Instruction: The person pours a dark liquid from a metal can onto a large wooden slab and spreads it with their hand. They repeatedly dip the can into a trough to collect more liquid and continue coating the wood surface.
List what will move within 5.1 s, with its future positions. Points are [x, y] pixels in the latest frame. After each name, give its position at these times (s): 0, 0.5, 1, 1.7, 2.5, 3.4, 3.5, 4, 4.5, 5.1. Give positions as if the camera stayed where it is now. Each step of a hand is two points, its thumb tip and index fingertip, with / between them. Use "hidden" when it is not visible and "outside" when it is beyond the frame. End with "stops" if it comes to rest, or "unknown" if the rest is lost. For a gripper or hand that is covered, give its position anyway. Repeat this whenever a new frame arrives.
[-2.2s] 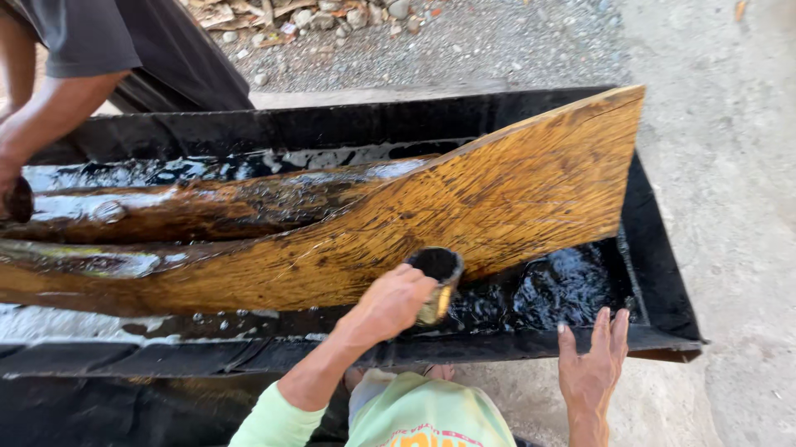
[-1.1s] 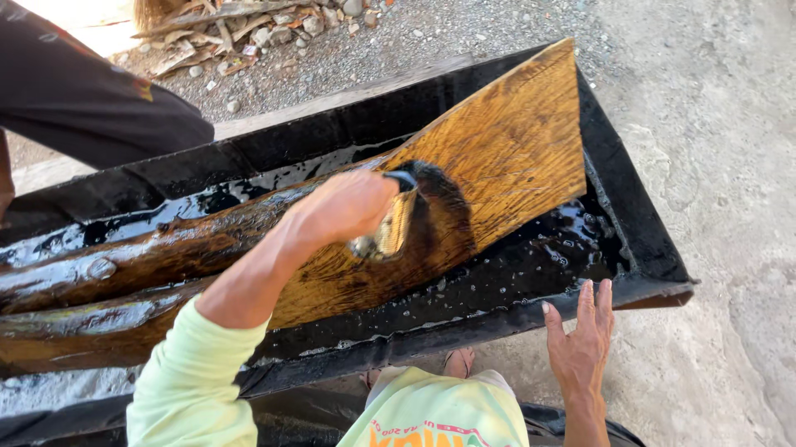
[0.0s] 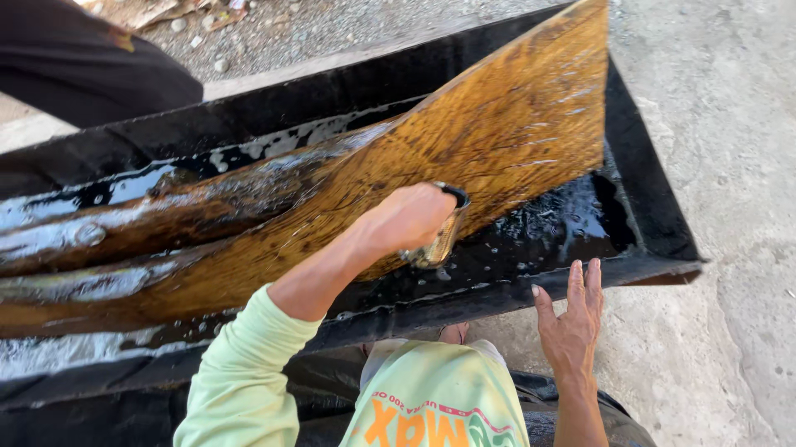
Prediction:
ribbed metal can: [437, 230] [263, 297] [211, 299] [385, 152] [515, 239] [488, 240] [487, 239] [476, 254] [280, 280] [261, 281]
left hand: [431, 220]/[432, 218] [264, 282]/[259, 287] [216, 275]/[214, 278] [406, 117]/[406, 121] [514, 255]/[516, 255] [525, 248]/[518, 250] [520, 252]/[518, 252] [467, 269]/[470, 263] [282, 289]/[283, 284] [259, 284]/[258, 279]
right hand: [537, 291]/[577, 263] [453, 276]/[479, 238] [437, 289]/[461, 251] [517, 297]/[555, 268] [560, 316]/[603, 292] [564, 317]/[606, 296] [559, 316]/[601, 296] [518, 252]/[547, 211] [382, 192]/[343, 136] [370, 201]/[336, 152]

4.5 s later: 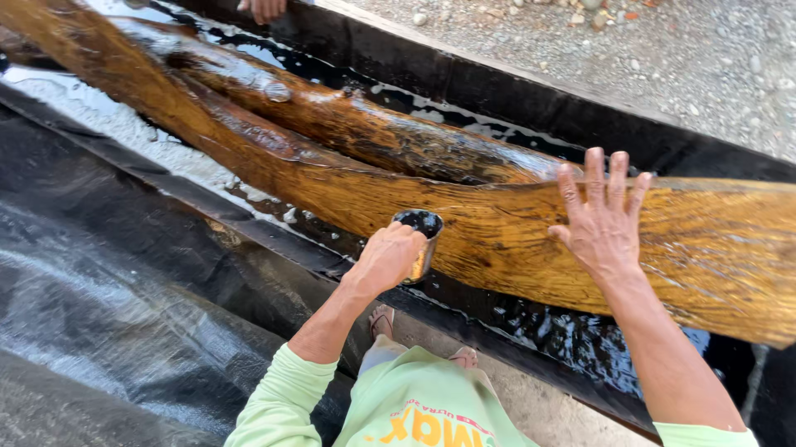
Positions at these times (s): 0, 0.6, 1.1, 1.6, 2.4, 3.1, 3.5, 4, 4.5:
ribbed metal can: [415, 243] [396, 232] [386, 233] [358, 236] [319, 217] [289, 210] [316, 211] [319, 210] [335, 208]
left hand: [411, 251]/[415, 249] [391, 233]/[395, 228] [388, 230]/[389, 230] [360, 233]/[363, 226] [319, 209]/[321, 205] [292, 198]/[292, 197] [322, 201]/[322, 203] [325, 198]/[326, 201] [339, 193]/[341, 196]
right hand: [550, 233]/[564, 166] [525, 230]/[534, 172] [525, 234]/[535, 174] [528, 234]/[538, 176] [530, 237]/[542, 181] [529, 239]/[539, 185] [531, 240]/[543, 192] stops

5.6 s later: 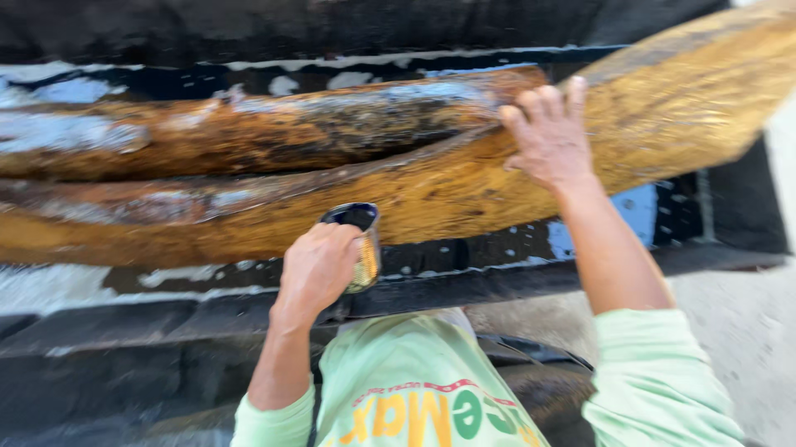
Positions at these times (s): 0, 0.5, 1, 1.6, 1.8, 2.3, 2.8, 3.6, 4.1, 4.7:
ribbed metal can: [353, 247] [366, 248] [379, 250] [362, 228] [368, 230] [403, 228] [435, 193] [479, 181] [467, 178] [459, 196]
left hand: [356, 243]/[356, 239] [366, 247]/[364, 235] [365, 217]/[362, 207] [363, 211]/[360, 208] [374, 211]/[367, 213] [418, 197]/[409, 200] [455, 161]/[441, 165] [509, 148]/[497, 148] [495, 146]/[477, 150] [482, 163]/[468, 163]

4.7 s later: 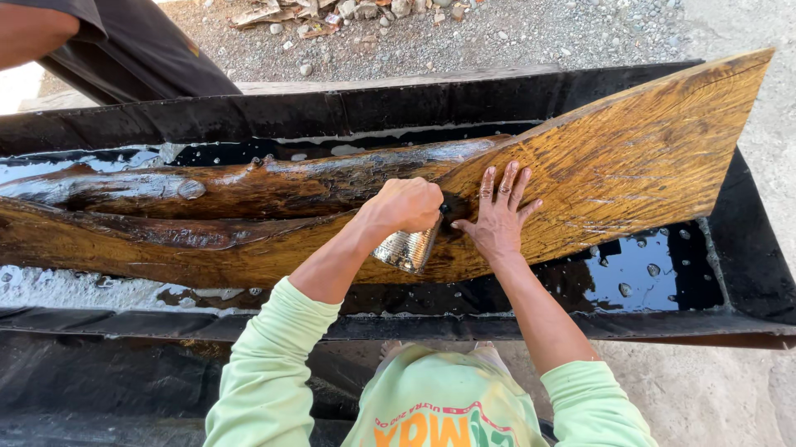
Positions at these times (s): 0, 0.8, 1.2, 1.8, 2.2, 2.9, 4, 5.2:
ribbed metal can: [408, 240] [400, 277] [381, 284] [355, 294] [358, 292] [356, 294] [368, 290] [366, 289]
left hand: [427, 211]/[418, 212] [394, 265]/[396, 262] [373, 290]/[373, 276] [359, 311]/[358, 302] [364, 313]/[364, 302] [365, 318]/[366, 311] [375, 319]/[377, 310] [374, 317]/[375, 308]
right hand: [450, 222]/[491, 160] [453, 227]/[487, 163] [454, 228]/[482, 164] [452, 225]/[485, 161] [453, 227]/[484, 160] [439, 222]/[436, 165] [441, 223]/[437, 168] [440, 222]/[438, 171]

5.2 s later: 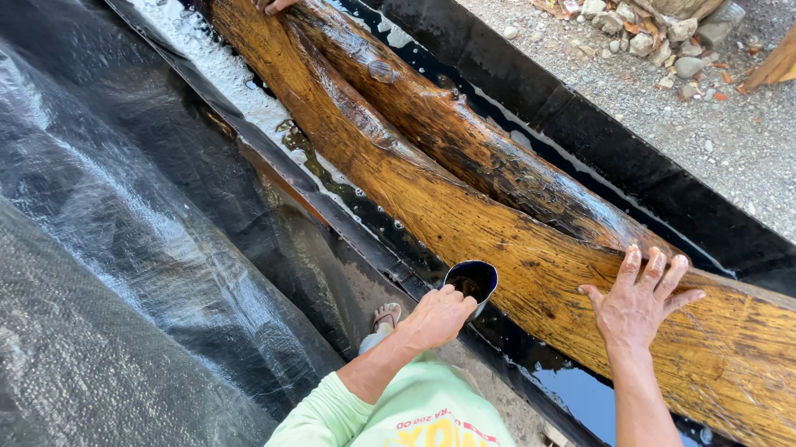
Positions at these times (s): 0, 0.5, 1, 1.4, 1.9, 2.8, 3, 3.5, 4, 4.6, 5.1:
ribbed metal can: [470, 289] [464, 284] [449, 232] [412, 227] [442, 175] [488, 144] [510, 145] [523, 221] [577, 381] [603, 403] [626, 421]
left hand: [457, 317]/[465, 311] [452, 304]/[463, 298] [444, 253]/[449, 244] [418, 230]/[419, 227] [452, 200]/[444, 199] [507, 183]/[507, 177] [533, 182]/[524, 178] [509, 236]/[512, 232] [548, 390]/[552, 391] outside outside
right hand: [581, 292]/[632, 254] [580, 292]/[632, 249] [581, 292]/[635, 252] [583, 293]/[634, 254] [582, 294]/[633, 254] [585, 293]/[633, 254] [584, 293]/[631, 254] [583, 293]/[633, 255] [633, 343]/[703, 323] outside outside

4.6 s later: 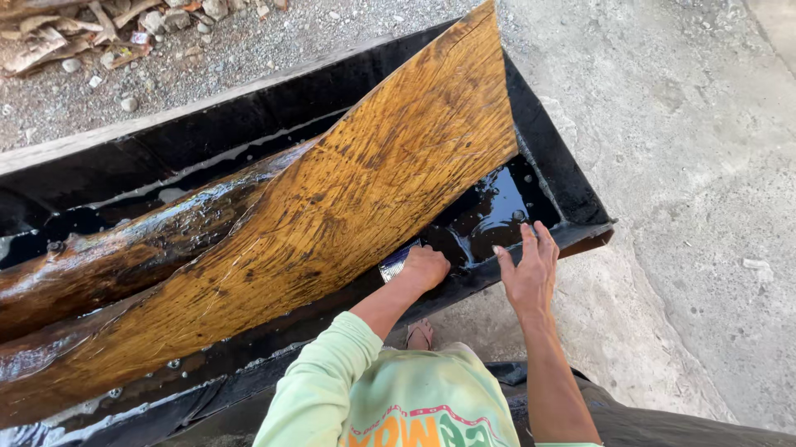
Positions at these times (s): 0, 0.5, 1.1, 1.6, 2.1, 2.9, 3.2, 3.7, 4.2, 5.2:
ribbed metal can: [400, 263] [423, 252] [461, 249] [375, 261] [336, 219] [332, 192] [296, 220] [327, 193] [370, 140] [289, 233]
left hand: [443, 267]/[441, 271] [459, 259]/[458, 263] [456, 263]/[456, 259] [380, 266]/[373, 261] [341, 206]/[328, 207] [336, 177]/[324, 177] [307, 200]/[292, 202] [338, 171]/[325, 171] [387, 114]/[373, 115] [303, 209]/[295, 208]
right hand: [498, 250]/[526, 225] [508, 282]/[537, 258] [518, 294]/[547, 269] [454, 249]/[474, 210] [386, 206]/[396, 128] [386, 204]/[393, 128] [387, 206]/[396, 130] stops

